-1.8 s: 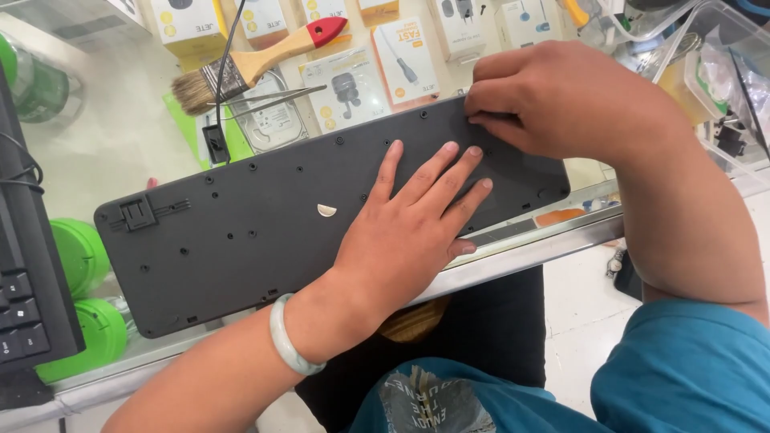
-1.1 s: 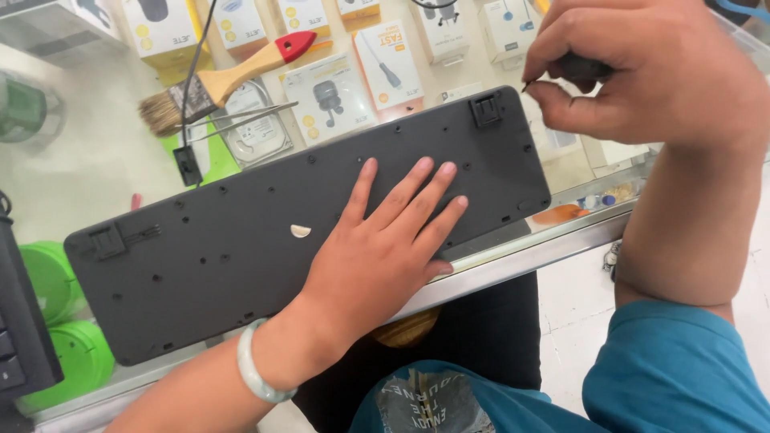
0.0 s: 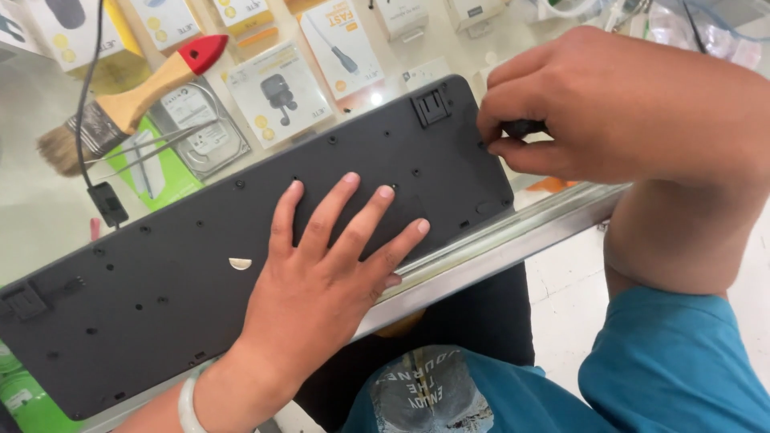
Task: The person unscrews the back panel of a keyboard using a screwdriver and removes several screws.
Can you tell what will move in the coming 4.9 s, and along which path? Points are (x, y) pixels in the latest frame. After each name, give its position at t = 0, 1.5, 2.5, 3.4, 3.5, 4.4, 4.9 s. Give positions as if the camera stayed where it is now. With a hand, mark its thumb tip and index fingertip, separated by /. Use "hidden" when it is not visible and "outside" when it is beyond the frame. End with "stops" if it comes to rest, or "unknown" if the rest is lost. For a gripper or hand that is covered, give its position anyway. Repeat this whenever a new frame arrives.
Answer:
black-handled screwdriver: (522, 126) hidden (632, 214) (623, 228) (622, 233) (611, 189) (563, 195)
left hand: (394, 274)/(422, 223) (414, 266)/(425, 222) (485, 217)/(456, 207) (482, 216)/(455, 205) (483, 216)/(454, 206) (459, 225)/(480, 201) (460, 225)/(486, 197)
right hand: (498, 154)/(502, 142) (518, 194)/(558, 218) (717, 214)/(661, 208) (667, 225)/(611, 225) (659, 231)/(604, 229) (542, 200)/(602, 153) (532, 200)/(617, 183)

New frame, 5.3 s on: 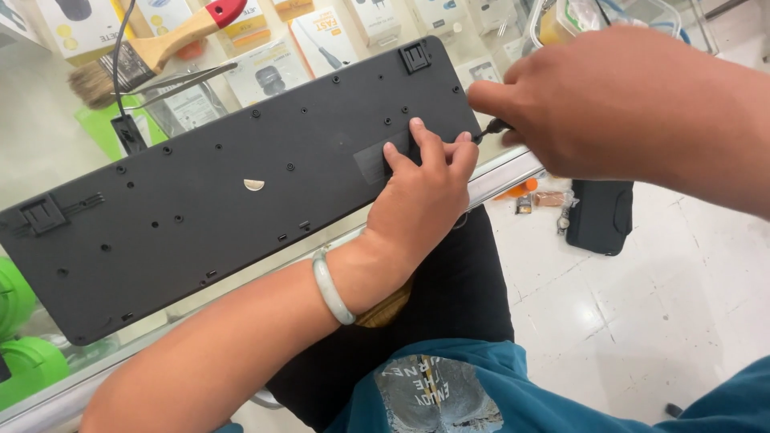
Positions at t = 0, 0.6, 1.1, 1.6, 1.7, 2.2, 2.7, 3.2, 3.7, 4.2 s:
left hand: (445, 164)/(463, 135) (452, 159)/(463, 133) (447, 161)/(464, 133) (449, 153)/(442, 137) (439, 153)/(436, 143) (434, 154)/(434, 169) (446, 157)/(457, 134) (430, 159)/(460, 139) (439, 151)/(462, 139) (434, 153)/(457, 144)
right hand: (544, 130)/(513, 107) (500, 124)/(552, 102) (542, 124)/(535, 110) (489, 117)/(515, 99) (534, 116)/(508, 99) (503, 119)/(552, 120) (516, 146)/(534, 131) (512, 129)/(560, 120) (499, 114)/(550, 129) (518, 122)/(550, 121)

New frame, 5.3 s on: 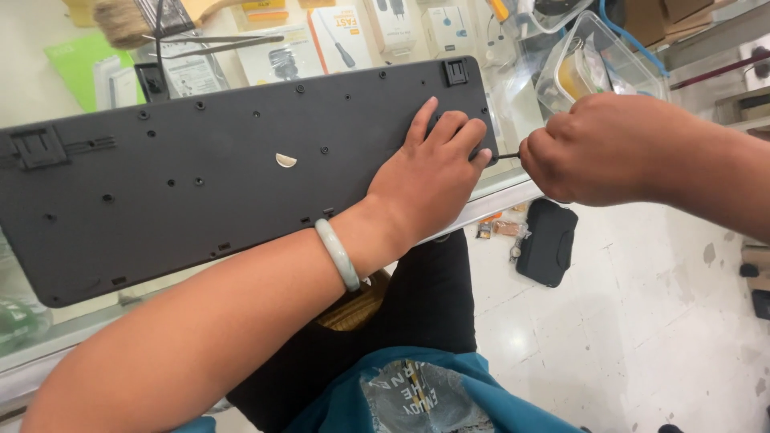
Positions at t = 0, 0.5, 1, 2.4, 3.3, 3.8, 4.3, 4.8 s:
black keyboard with half-round sticker on its back panel: (272, 168) (271, 168) (271, 168) (277, 160) (314, 139) (322, 137) (359, 143) (364, 149)
black-handled screwdriver: (517, 155) (531, 143) (514, 154) (564, 105) outside outside outside (181, 284)
left hand: (464, 164)/(474, 166) (471, 163)/(478, 159) (466, 165)/(479, 159) (451, 167)/(485, 151) (18, 303)/(18, 265) (65, 277)/(63, 259) (131, 286)/(130, 261) (149, 293)/(144, 264)
right hand: (542, 153)/(574, 156) (524, 136)/(570, 157) (535, 148)/(567, 150) (556, 133)/(576, 135) outside outside outside (196, 277)/(152, 289)

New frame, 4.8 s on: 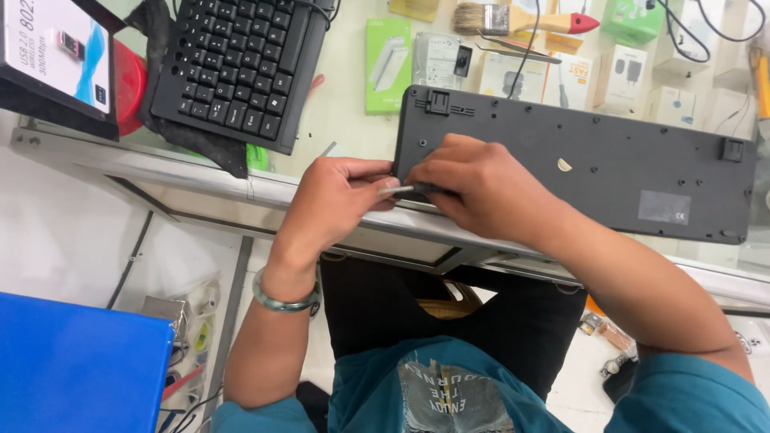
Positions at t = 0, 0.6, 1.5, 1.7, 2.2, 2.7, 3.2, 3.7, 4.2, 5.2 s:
black-handled screwdriver: (423, 188) (411, 194) (408, 196) (407, 195) (419, 207) (471, 162) (439, 178) (436, 181) (433, 181) (403, 175)
right hand: (431, 190)/(411, 181) (425, 184)/(408, 182) (417, 188)/(405, 182) (414, 188)/(406, 180) (419, 194)/(406, 188) (455, 170)/(467, 152) (445, 162)/(443, 183) (450, 158)/(445, 184) (445, 157)/(445, 185) (442, 160)/(455, 173)

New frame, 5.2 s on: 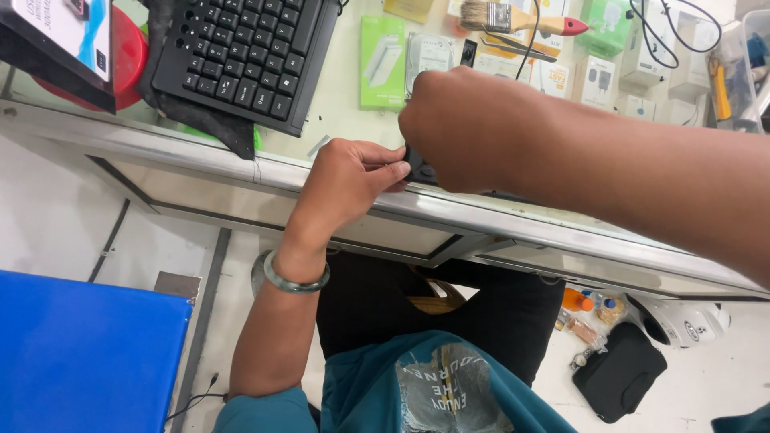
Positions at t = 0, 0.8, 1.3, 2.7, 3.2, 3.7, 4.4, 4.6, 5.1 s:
black keyboard with half-round sticker on its back panel: (565, 154) (567, 158) (575, 157) (596, 158) (589, 162) (586, 191) (604, 196) (618, 192) (611, 176)
black-handled screwdriver: (416, 156) hidden hidden hidden hidden hidden hidden (496, 141) (573, 161)
left hand: (407, 168)/(408, 155) (403, 177)/(413, 174) (419, 185)/(415, 159) (429, 170)/(417, 186) (442, 179)/(438, 187) (458, 194)/(458, 180) (466, 205)/(471, 134) (478, 197)/(473, 116) (481, 189)/(437, 111)
right hand: (456, 141)/(467, 154) (439, 151)/(450, 160) (452, 132)/(485, 148) (438, 166)/(439, 158) (453, 166)/(501, 180) (467, 170)/(473, 171) (492, 160)/(489, 165) (498, 155)/(516, 128) (568, 175)/(608, 169)

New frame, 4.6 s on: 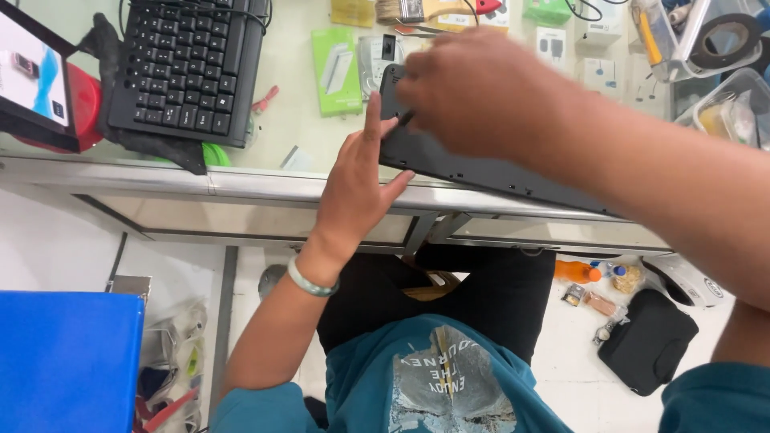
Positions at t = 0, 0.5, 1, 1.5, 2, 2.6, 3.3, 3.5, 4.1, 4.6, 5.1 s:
black keyboard with half-round sticker on its back panel: (535, 147) (525, 133) (539, 141) (531, 120) (517, 120) (506, 118) (503, 119) (504, 119) (502, 125) stops
black-handled screwdriver: (405, 118) (489, 125) (688, 178) (637, 111) (403, 156) (391, 160) (384, 163) (375, 167) hidden hidden hidden
left hand: (412, 174)/(374, 98) (407, 165)/(348, 100) (394, 126)/(383, 108) (377, 134)/(366, 120) (375, 151)/(359, 116) (372, 152)/(361, 116) (373, 152)/(361, 117) (375, 152)/(362, 116) (374, 156)/(364, 125) (382, 149)/(374, 153) (375, 151)/(368, 134)
right hand: (409, 130)/(422, 103) (486, 139)/(521, 127) (680, 174)/(683, 182) (627, 127)/(638, 96) (417, 148)/(411, 157) (412, 139)/(410, 164) (411, 142)/(406, 165) (389, 152)/(407, 175) (395, 153)/(417, 162) (406, 200)/(413, 212) (388, 172)/(401, 176)

